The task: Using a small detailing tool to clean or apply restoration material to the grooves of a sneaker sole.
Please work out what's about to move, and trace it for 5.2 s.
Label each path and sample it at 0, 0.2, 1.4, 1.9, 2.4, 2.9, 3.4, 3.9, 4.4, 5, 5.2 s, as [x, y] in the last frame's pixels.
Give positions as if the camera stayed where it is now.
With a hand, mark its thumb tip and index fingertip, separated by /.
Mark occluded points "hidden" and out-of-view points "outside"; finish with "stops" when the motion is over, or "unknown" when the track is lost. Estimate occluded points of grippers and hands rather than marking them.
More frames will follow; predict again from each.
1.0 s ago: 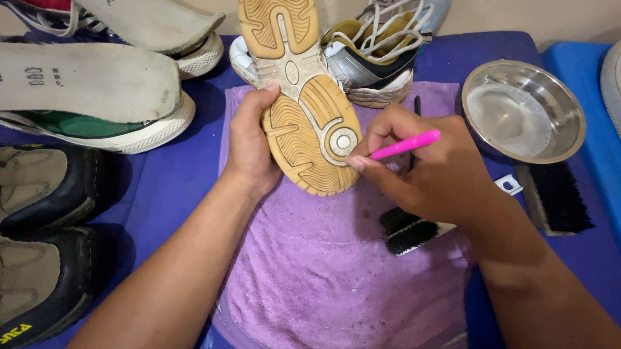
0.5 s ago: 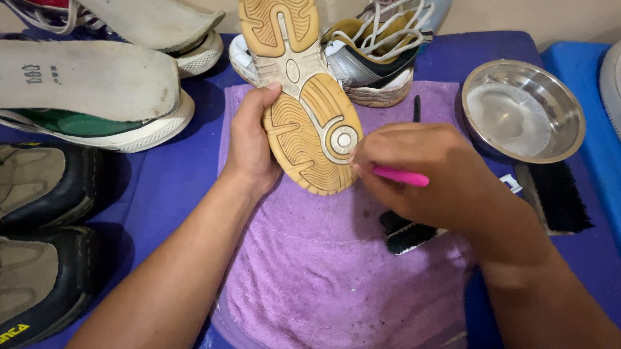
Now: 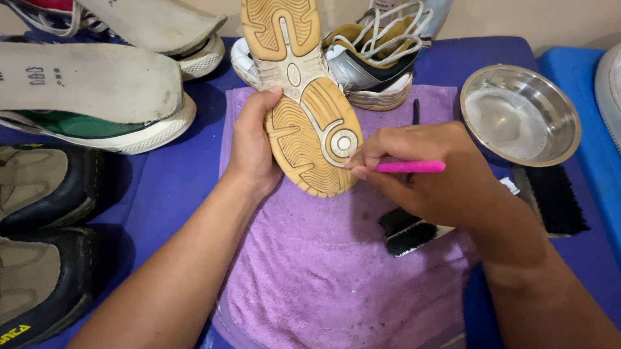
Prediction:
white and silver sneaker with tan gum sole: [301, 93] [301, 92] [306, 88] [303, 89] [307, 90] [312, 96] [305, 108] [309, 94] [328, 76] [314, 81] [314, 84]
pink-handled detailing pick: [401, 167] [392, 176] [361, 215] [381, 188] [444, 122] [420, 144] [401, 167] [415, 159] [451, 128] [491, 115] [480, 115]
left hand: [276, 91]/[303, 84] [277, 90]/[302, 88] [280, 92]/[301, 84] [282, 80]/[301, 85] [281, 84]/[310, 81] [287, 97]/[312, 86] [278, 123]/[310, 95] [282, 115]/[311, 87] [308, 110]/[338, 88] [314, 113]/[319, 81] [276, 89]/[331, 61]
right hand: [353, 172]/[370, 170] [350, 172]/[353, 169] [323, 248]/[337, 241] [351, 246]/[358, 232] [392, 129]/[407, 119] [388, 113]/[370, 116] [375, 145]/[369, 135] [385, 135]/[379, 121] [404, 120]/[426, 79] [465, 98]/[436, 69] [430, 102]/[429, 79]

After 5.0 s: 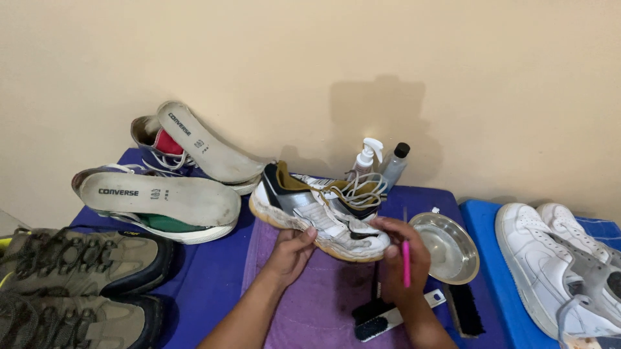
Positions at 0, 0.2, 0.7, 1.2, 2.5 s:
white and silver sneaker with tan gum sole: [318, 217] [318, 219] [313, 232] [313, 225] [321, 230]
pink-handled detailing pick: [406, 257] [405, 252] [370, 271] [392, 265] [368, 281]
left hand: [315, 231]/[319, 209] [297, 221]/[329, 206] [291, 216]/[335, 208] [310, 225]/[315, 209] [326, 234]/[319, 201]
right hand: [391, 249]/[382, 226] [380, 242]/[380, 228] [342, 261]/[346, 250] [382, 244]/[364, 224] [352, 262]/[352, 259]

